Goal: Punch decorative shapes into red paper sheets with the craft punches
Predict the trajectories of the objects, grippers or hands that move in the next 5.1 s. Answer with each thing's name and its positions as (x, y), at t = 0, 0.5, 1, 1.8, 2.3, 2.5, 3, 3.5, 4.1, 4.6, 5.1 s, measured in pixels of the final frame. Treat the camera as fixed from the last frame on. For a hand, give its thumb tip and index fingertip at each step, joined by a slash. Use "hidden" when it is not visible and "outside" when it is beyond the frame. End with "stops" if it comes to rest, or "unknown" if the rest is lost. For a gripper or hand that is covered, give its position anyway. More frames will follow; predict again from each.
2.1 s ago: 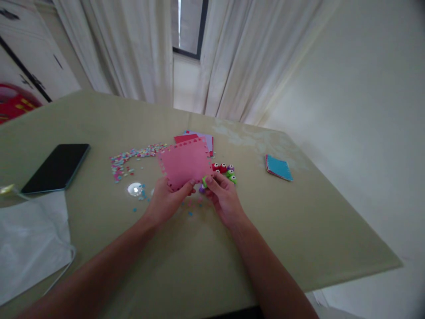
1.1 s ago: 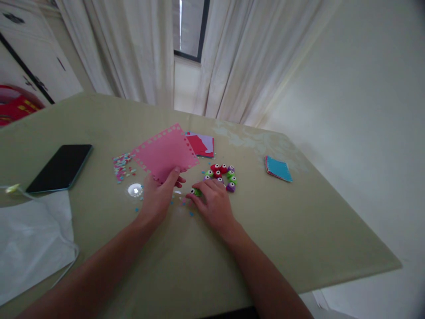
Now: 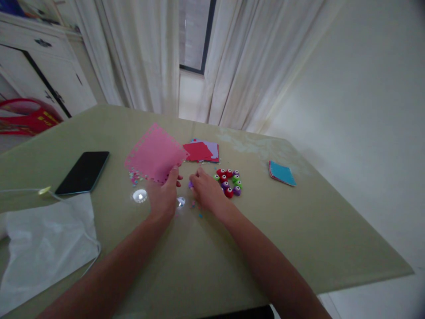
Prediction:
pink paper sheet with punched border: (156, 154) (178, 163) (187, 167) (193, 169) (195, 169) (196, 169) (197, 169) (196, 168) (188, 165) (156, 150) (152, 149)
purple craft punch: (192, 184) (217, 177) (217, 179) (218, 179) (217, 180) (216, 181) (216, 181) (217, 182) (214, 184) (209, 205) hidden
left hand: (178, 166)/(178, 173) (197, 175)/(197, 179) (203, 181)/(200, 194) (206, 183)/(202, 189) (207, 184)/(204, 190) (207, 185)/(203, 190) (207, 185)/(204, 191) (208, 185)/(204, 191) (201, 179)/(197, 191) (165, 163)/(167, 169) (158, 161)/(160, 170)
right hand: (194, 185)/(190, 183) (214, 178)/(214, 177) (218, 177)/(216, 176) (218, 177)/(215, 179) (216, 178)/(215, 181) (216, 178)/(214, 182) (216, 178)/(215, 184) (218, 176)/(215, 182) (209, 184)/(209, 180) (202, 210)/(205, 205) (176, 170)/(174, 167)

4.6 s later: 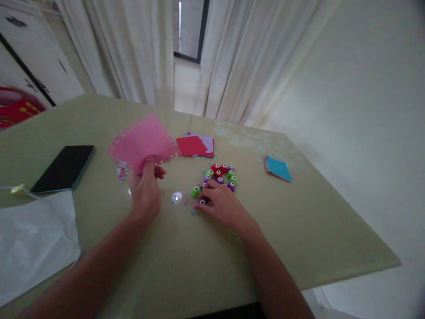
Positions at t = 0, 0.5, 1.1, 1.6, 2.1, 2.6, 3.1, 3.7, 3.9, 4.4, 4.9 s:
pink paper sheet with punched border: (144, 144) (140, 143) (159, 145) (172, 147) (177, 149) (194, 161) (175, 151) (255, 156) (252, 157) (247, 156) (244, 158)
green craft punch: (196, 191) (196, 191) (196, 191) (197, 192) (197, 193) (198, 194) (196, 196) (196, 194) (198, 196) (187, 199) (171, 203)
purple craft punch: hidden hidden (185, 189) (189, 192) (186, 197) (186, 197) (186, 197) (197, 195) (195, 193) (166, 193) hidden
left hand: (154, 158)/(157, 165) (147, 157)/(149, 166) (152, 157)/(164, 167) (165, 158)/(167, 165) (171, 164)/(172, 166) (190, 173)/(192, 173) (173, 165)/(175, 165) (229, 194)/(232, 183) (230, 186)/(231, 177) (193, 180)/(202, 172) (189, 180)/(198, 172)
right hand: (195, 208)/(198, 202) (168, 166)/(166, 163) (190, 190)/(187, 182) (184, 195)/(184, 184) (186, 185)/(187, 172) (218, 168)/(219, 162) (218, 165)/(216, 159) (257, 162)/(255, 163) (251, 163)/(251, 167) (245, 162)/(245, 164) (244, 163)/(245, 165)

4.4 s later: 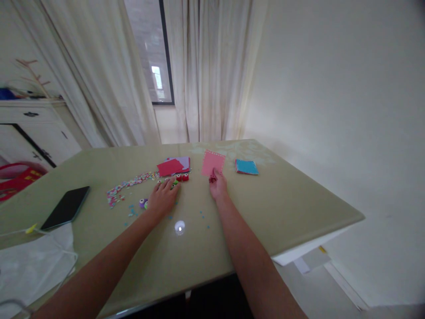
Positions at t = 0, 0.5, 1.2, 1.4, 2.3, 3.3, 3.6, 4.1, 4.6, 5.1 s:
green craft punch: (159, 203) (142, 204) (131, 208) (131, 208) (131, 208) (131, 208) (131, 208) (131, 208) (131, 208) hidden
left hand: (172, 193)/(180, 185) (168, 194)/(177, 186) (178, 183)/(182, 177) (169, 186)/(176, 181) (218, 211)/(218, 198) (147, 222)/(154, 212) (142, 232)/(148, 218) (201, 234)/(210, 219) (127, 233)/(132, 218) (134, 212)/(137, 204)

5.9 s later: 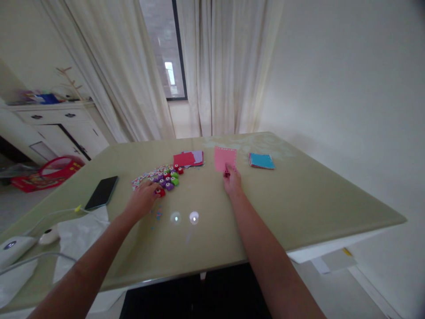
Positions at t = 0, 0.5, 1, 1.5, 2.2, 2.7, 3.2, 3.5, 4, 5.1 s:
pink paper sheet with punched border: (225, 159) (224, 159) (224, 160) (223, 160) (225, 160) (224, 160) (224, 160) (224, 160) (225, 161) (213, 163)
left hand: (158, 192)/(162, 190) (159, 191)/(161, 192) (167, 210)/(171, 204) (167, 210)/(163, 205) (150, 199)/(141, 198) (156, 206)/(150, 205) (149, 197)/(140, 197) (142, 194)/(134, 195) (142, 191)/(136, 193) (140, 184)/(138, 184)
right hand: (225, 163)/(228, 165) (225, 163)/(228, 166) (225, 163)/(228, 166) (224, 164)/(228, 166) (225, 164)/(228, 166) (224, 163)/(227, 165) (224, 163)/(227, 166) (225, 164)/(227, 166) (225, 164)/(228, 166) (219, 165)/(221, 171)

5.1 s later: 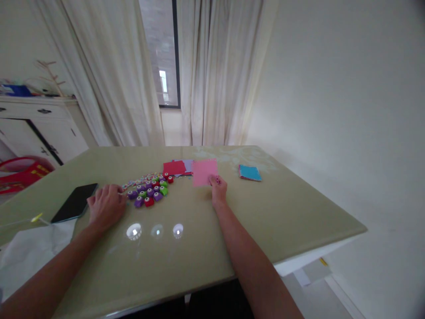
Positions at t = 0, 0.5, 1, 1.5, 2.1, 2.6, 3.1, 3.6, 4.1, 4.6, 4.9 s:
pink paper sheet with punched border: (205, 173) (251, 161) (251, 166) (251, 171) stops
red paper sheet: (174, 167) (174, 167) (174, 167) (174, 167) (174, 167) (174, 167) (173, 169) (195, 184) (189, 192) (185, 186) (186, 184)
left hand: (126, 193)/(123, 193) (126, 191)/(122, 196) (127, 194)/(126, 200) (128, 194)/(128, 199) (129, 195)/(128, 198) (128, 195)/(128, 197) (126, 194)/(126, 197) (119, 190)/(110, 200) (179, 190)/(178, 198) (182, 192)/(182, 193) (181, 191)/(180, 194)
right hand: (211, 176)/(213, 181) (253, 164)/(258, 165) unknown

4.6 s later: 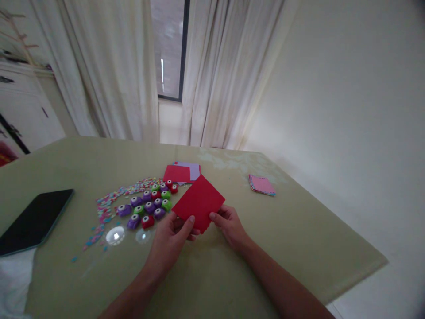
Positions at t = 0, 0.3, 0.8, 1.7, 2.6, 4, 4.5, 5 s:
red paper sheet: (199, 204) (199, 202) (192, 198) (198, 198) (202, 229) (204, 238) (199, 237) (194, 233)
left hand: (198, 215)/(194, 213) (197, 214)/(191, 213) (198, 221)/(194, 218) (184, 216)/(188, 205) (196, 215)/(191, 215) (194, 217)/(197, 220) (193, 217)/(191, 220) (184, 211)/(181, 211)
right hand: (208, 215)/(206, 215) (206, 223)/(203, 220) (196, 217)/(196, 216) (205, 213)/(206, 202) (204, 215)/(203, 216) (201, 220)/(200, 226) (203, 220)/(204, 224) (210, 213)/(209, 218)

